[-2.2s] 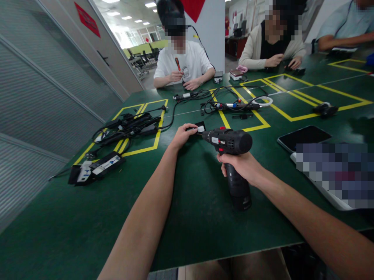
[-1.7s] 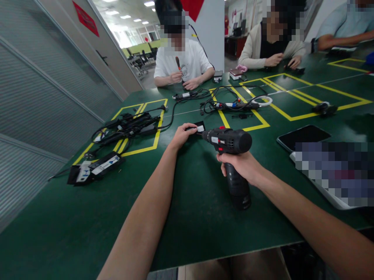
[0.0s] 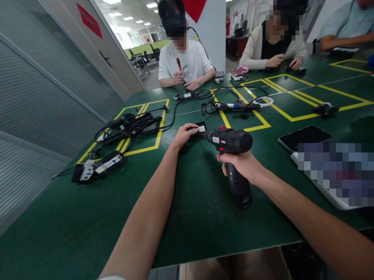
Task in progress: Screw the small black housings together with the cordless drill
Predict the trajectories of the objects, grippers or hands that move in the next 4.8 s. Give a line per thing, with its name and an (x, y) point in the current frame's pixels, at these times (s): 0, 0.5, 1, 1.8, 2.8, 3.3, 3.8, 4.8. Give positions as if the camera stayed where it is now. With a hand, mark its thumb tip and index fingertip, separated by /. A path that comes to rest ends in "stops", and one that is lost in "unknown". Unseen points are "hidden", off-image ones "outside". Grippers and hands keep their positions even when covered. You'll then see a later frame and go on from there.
black cordless drill: (233, 151) (234, 151) (235, 150) (234, 150) (235, 149) (234, 150) (234, 155) (221, 179)
right hand: (220, 159)/(220, 158) (219, 160)/(220, 159) (220, 159)/(221, 158) (220, 158)/(220, 158) (220, 159)/(220, 157) (221, 159)/(220, 159) (216, 162)/(216, 159) (209, 140)/(213, 130)

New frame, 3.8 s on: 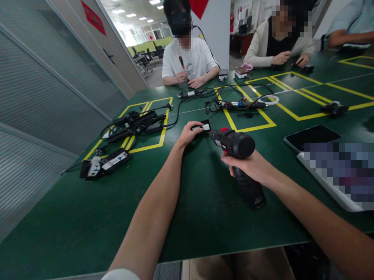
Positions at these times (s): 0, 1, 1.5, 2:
black cordless drill: (240, 154) (225, 178) stops
left hand: (201, 130)/(203, 125) (205, 131)/(204, 122) (221, 142)/(224, 126) (200, 134)/(200, 123)
right hand: (222, 161)/(222, 158) (215, 139)/(218, 129) (224, 121)/(221, 124) unknown

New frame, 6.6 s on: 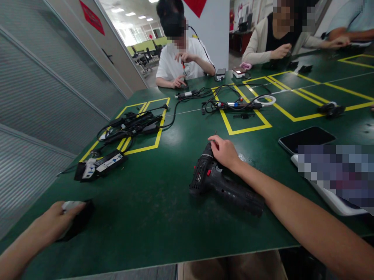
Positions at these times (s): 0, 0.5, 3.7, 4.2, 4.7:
right hand: (212, 143)/(208, 140) (214, 147)/(205, 139) (225, 141)/(219, 139) stops

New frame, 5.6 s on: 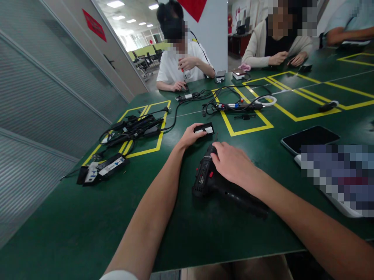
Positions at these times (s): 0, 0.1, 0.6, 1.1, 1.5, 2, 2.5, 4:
black cordless drill: (217, 183) (217, 183) (212, 180) (215, 170) (186, 169) (156, 164) (169, 156) (175, 165)
left hand: (207, 133)/(205, 125) (207, 133)/(205, 125) (207, 133)/(205, 125) (183, 136)/(185, 133) (189, 192)/(199, 163) (179, 170)/(176, 158) (185, 167)/(187, 153) (182, 169)/(189, 162)
right hand: (212, 155)/(212, 149) (211, 168)/(211, 155) (213, 193)/(211, 165) (225, 185)/(217, 152) (198, 185)/(192, 149) (205, 130)/(202, 118) (205, 131)/(207, 118) (206, 130)/(206, 121)

